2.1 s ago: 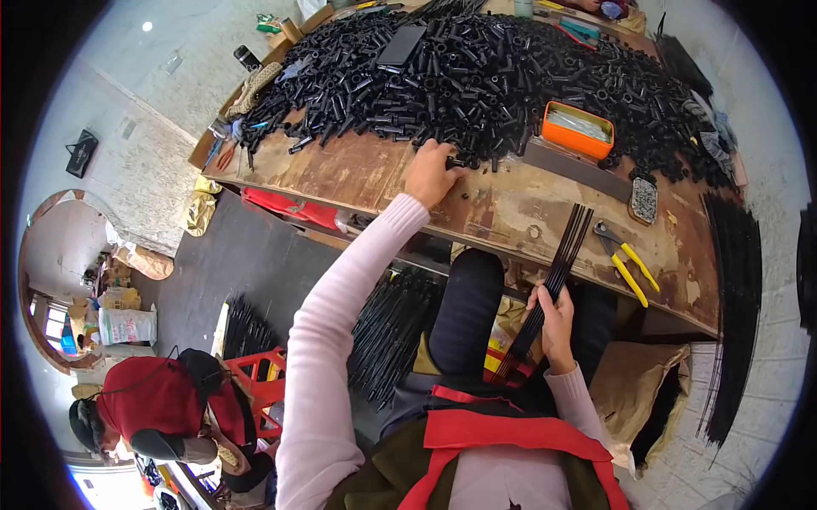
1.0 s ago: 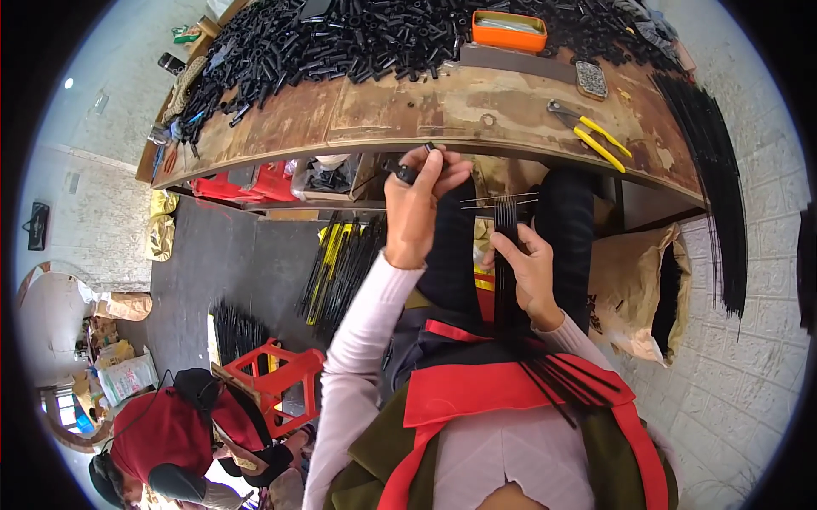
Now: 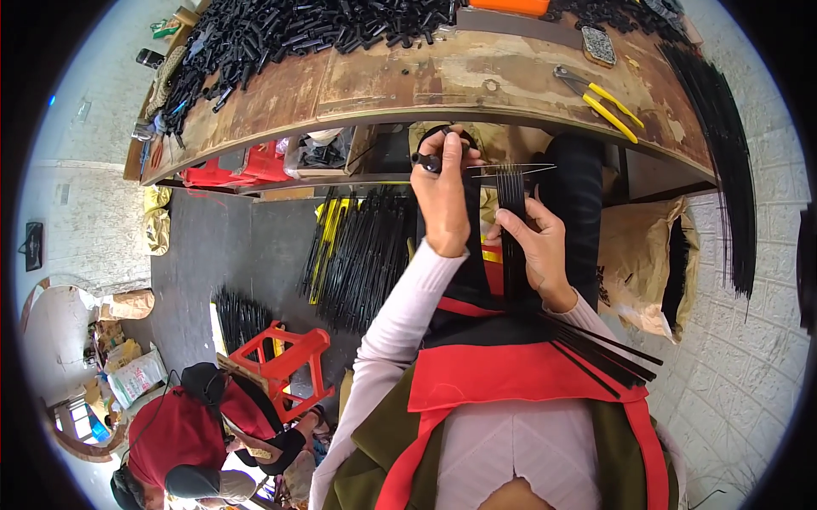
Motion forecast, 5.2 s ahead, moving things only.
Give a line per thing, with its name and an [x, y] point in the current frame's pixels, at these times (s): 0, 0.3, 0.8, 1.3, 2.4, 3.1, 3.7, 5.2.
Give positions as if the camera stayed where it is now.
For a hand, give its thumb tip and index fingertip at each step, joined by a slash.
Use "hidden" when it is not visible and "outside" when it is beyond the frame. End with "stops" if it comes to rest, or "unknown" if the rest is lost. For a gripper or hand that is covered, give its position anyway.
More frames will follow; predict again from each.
black plastic umbrella runner sleeve: [428, 162] [430, 174] [434, 177] [438, 178] [434, 185] [438, 189] [437, 190] [483, 143]
small black plastic tube: [449, 131] [467, 158] [476, 157] [476, 157] [478, 164] [480, 161] [481, 167] hidden
left hand: [452, 137]/[456, 133] [459, 164]/[470, 161] [468, 161]/[476, 148] [473, 166]/[477, 157] [472, 172]/[478, 168] [480, 178]/[481, 161] [477, 182]/[479, 161] [517, 169]/[531, 163]
right hand: [502, 213]/[496, 210] [502, 217]/[496, 214] [503, 219]/[496, 214] [502, 218]/[497, 215] [496, 218]/[493, 213] [501, 211]/[496, 203] [501, 209]/[491, 204] [506, 213]/[491, 190]

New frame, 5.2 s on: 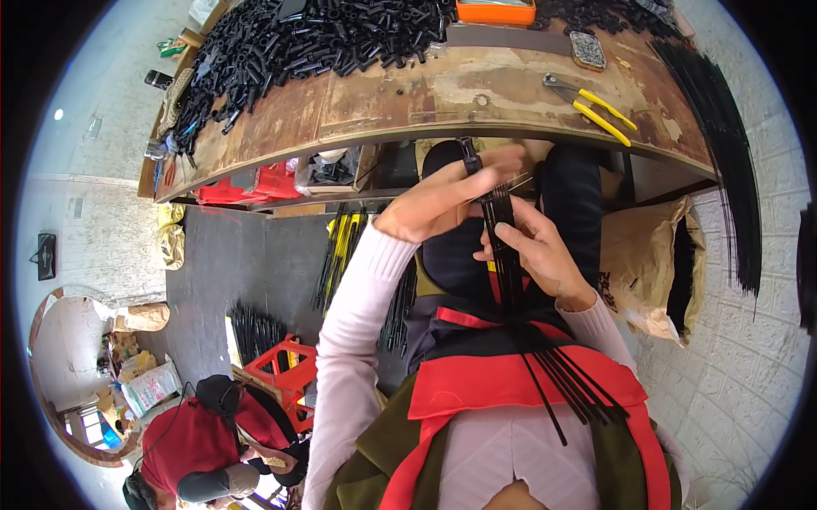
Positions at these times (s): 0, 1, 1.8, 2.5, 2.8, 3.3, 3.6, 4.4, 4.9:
bundle of black umbrella ribs: [507, 268] [506, 265] [505, 263] [502, 263] [505, 264] [502, 261] [490, 238] [472, 214] [471, 213]
black plastic umbrella runner sleeve: [471, 158] [474, 150] [470, 156] [468, 158] [474, 157] [475, 159] [474, 144] [449, 142] [445, 141]
left hand: [503, 182]/[521, 174] [474, 166]/[474, 152] [474, 198]/[462, 188] [472, 196]/[446, 153] [473, 195]/[448, 147] [474, 193]/[473, 161] [472, 193]/[467, 165] [463, 190]/[459, 157] [454, 194]/[453, 159]
right hand: [499, 225]/[485, 203] [497, 220]/[484, 200] [496, 217]/[481, 200] [495, 218]/[481, 199] [496, 218]/[483, 199] [498, 217]/[481, 202] [491, 213]/[480, 191] [481, 207]/[478, 203] [482, 204]/[479, 200]

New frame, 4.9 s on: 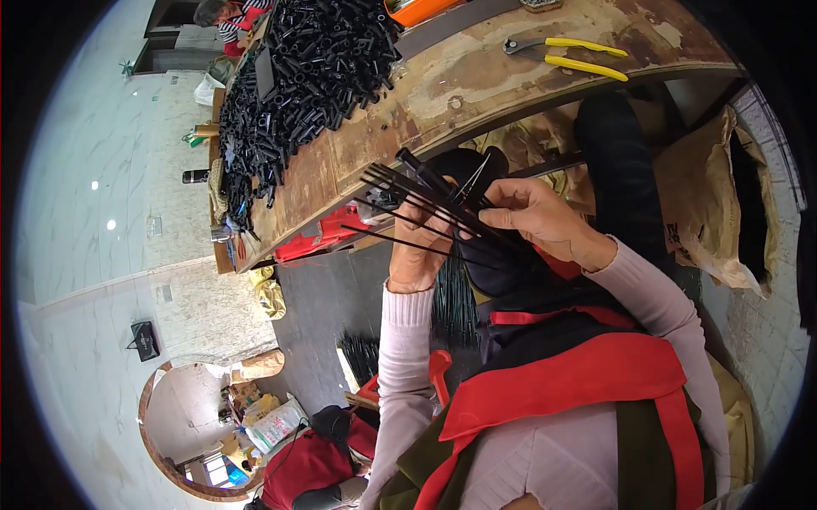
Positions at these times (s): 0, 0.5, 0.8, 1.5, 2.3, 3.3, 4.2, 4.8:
bundle of black umbrella ribs: [475, 229] [471, 231] [474, 231] [470, 232] [473, 251] [457, 218] [446, 211] [451, 221]
black plastic umbrella runner sleeve: [423, 171] [423, 172] [421, 175] [418, 185] [416, 185] [424, 144] [415, 149] [421, 162]
left hand: [447, 220]/[442, 181] [444, 223]/[445, 172] [441, 222]/[444, 173] [439, 221]/[439, 177] [449, 223]/[453, 189] [462, 192]/[452, 183] [473, 188]/[462, 180] [472, 199]/[474, 181]
right hand: [482, 217]/[480, 212] [484, 222]/[482, 214] [484, 222]/[482, 214] [481, 222]/[478, 217] [480, 226]/[476, 219] [476, 205]/[476, 188] [481, 195]/[474, 181] [484, 211]/[480, 202]

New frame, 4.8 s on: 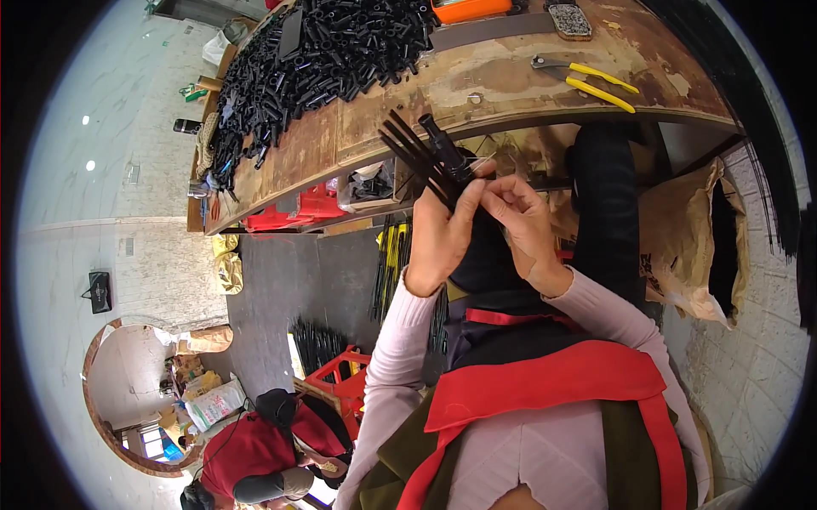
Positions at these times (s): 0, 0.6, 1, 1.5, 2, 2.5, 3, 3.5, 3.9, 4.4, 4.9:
bundle of black umbrella ribs: [454, 201] [469, 192] [483, 180] [475, 187] [489, 204] [491, 197] [486, 196] [491, 193] [492, 197] [486, 200] [492, 195]
black plastic umbrella runner sleeve: [439, 140] [457, 139] [490, 152] [475, 147] [495, 166] [501, 157] [495, 155] [502, 153] [498, 154] [489, 157] [497, 149]
yellow-handled pliers: [585, 79] [585, 79] [575, 77] [591, 200] [572, 211] [572, 201] [572, 216] [578, 231] [580, 202] [574, 213] [573, 191]
left hand: [482, 182]/[484, 168] [489, 182]/[504, 180] [515, 190]/[517, 176] [511, 189]/[522, 177] [526, 215]/[541, 192] [528, 203]/[543, 175] [518, 201]/[541, 177] [519, 204]/[544, 182] [521, 199]/[540, 185] [514, 203]/[527, 204] [525, 192]/[532, 186]
right hand: [487, 198]/[484, 190] [496, 198]/[477, 190] [579, 91]/[581, 63] [580, 208]/[569, 188] [573, 221]/[551, 184] [590, 225]/[577, 186] [592, 245]/[578, 233] [585, 265]/[576, 265] [578, 222]/[579, 204] [565, 230]/[584, 234] [570, 210]/[596, 219]

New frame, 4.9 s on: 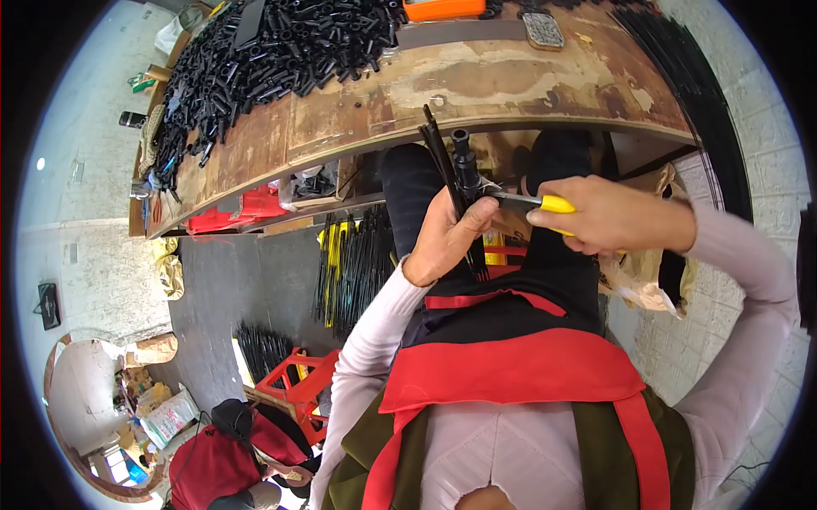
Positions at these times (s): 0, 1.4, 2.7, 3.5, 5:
black plastic umbrella runner sleeve: [465, 156] [471, 159] [463, 159] [472, 145] [480, 167]
yellow-handled pliers: [543, 203] [535, 235] [543, 199] [546, 215] [548, 230]
left hand: [492, 201]/[496, 193] [487, 201]/[486, 209] [489, 206]/[488, 208] [479, 182]/[498, 155] [501, 211]/[511, 193]
right hand: [537, 220]/[560, 228] [525, 249]/[503, 259] [561, 205]/[518, 161] [540, 251]/[542, 223] [540, 242]/[552, 238]

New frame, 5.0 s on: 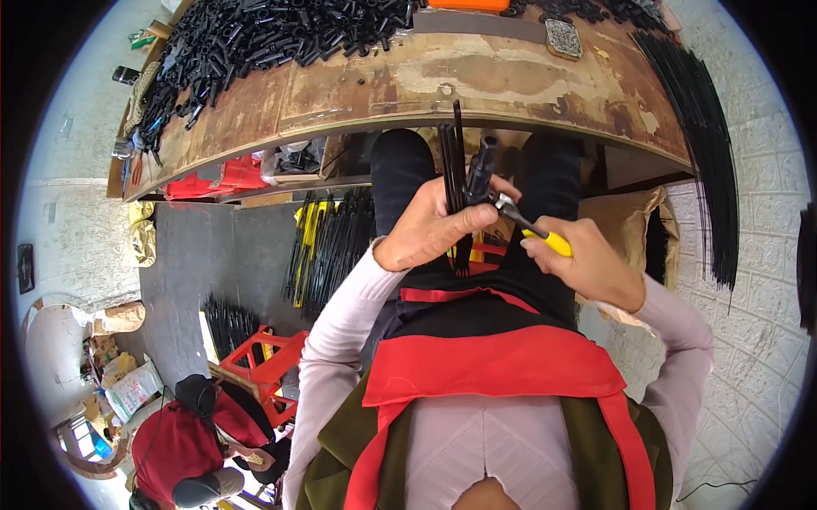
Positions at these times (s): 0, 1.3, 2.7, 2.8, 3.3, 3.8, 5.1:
black plastic umbrella runner sleeve: [483, 163] [470, 175] [452, 147] [455, 150] [470, 157] [492, 174] [479, 168]
yellow-handled pliers: [541, 235] [530, 241] [595, 44] [593, 84] [576, 186] [558, 208] [540, 242]
left hand: [501, 211]/[510, 194] [488, 229]/[497, 216] [471, 181]/[478, 179] [470, 186]/[483, 178] [467, 195]/[499, 172] [472, 206]/[512, 187] [459, 194]/[496, 203]
right hand: [532, 246]/[544, 243] [520, 253]/[531, 277] [567, 49]/[561, 48] [558, 93]/[552, 91] [524, 198]/[536, 188] [512, 217]/[522, 199] [529, 254]/[525, 245]

